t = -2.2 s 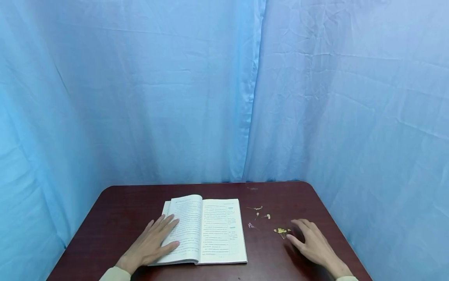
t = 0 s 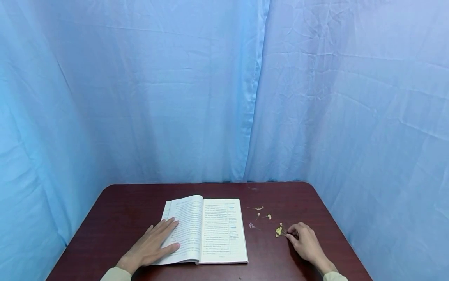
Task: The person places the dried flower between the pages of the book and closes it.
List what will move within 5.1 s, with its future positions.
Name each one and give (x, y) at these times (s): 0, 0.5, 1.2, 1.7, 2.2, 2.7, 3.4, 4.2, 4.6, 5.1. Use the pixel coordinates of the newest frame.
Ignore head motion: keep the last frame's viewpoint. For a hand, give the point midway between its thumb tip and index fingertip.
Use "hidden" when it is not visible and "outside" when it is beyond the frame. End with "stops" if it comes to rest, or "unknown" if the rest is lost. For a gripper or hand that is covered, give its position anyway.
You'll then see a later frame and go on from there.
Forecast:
yellow dried flower sprig: (279, 231) (279, 231) (278, 231) (278, 231) (277, 229) (272, 224) (244, 216) (217, 221) (215, 221) (215, 223)
right hand: (289, 233) (288, 233) (288, 231) (288, 231) (288, 230) (283, 225) (255, 219) (229, 221) (226, 222) (227, 224)

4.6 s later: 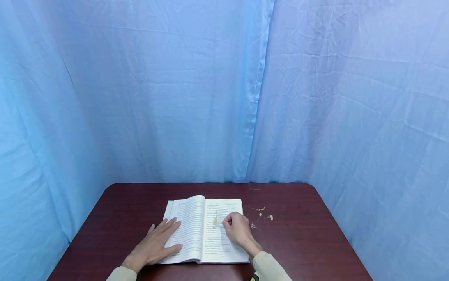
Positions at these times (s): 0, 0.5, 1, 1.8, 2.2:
right hand: (227, 222) (228, 224) (228, 218) (236, 203) (238, 200)

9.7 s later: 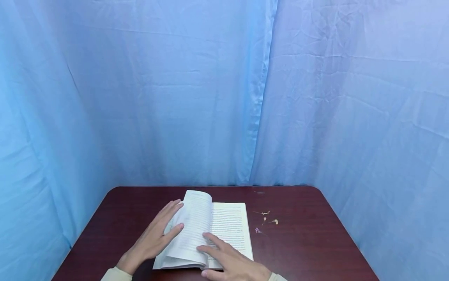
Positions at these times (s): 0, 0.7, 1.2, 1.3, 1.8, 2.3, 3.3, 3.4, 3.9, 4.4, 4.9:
left hand: (188, 212) (195, 229) (193, 232) stops
right hand: (204, 257) (208, 268) (223, 249) (227, 245) (248, 236) (265, 225) (268, 232) stops

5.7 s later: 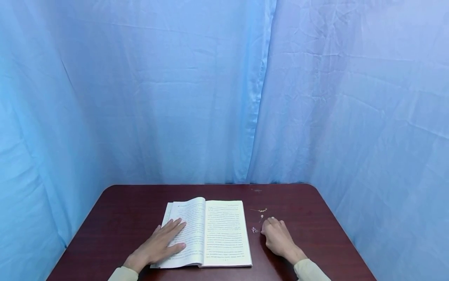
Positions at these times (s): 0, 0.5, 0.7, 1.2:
purple dried flower: (255, 229) (253, 226) (247, 224) (228, 222)
right hand: (267, 231) (265, 228) (259, 226) (240, 224)

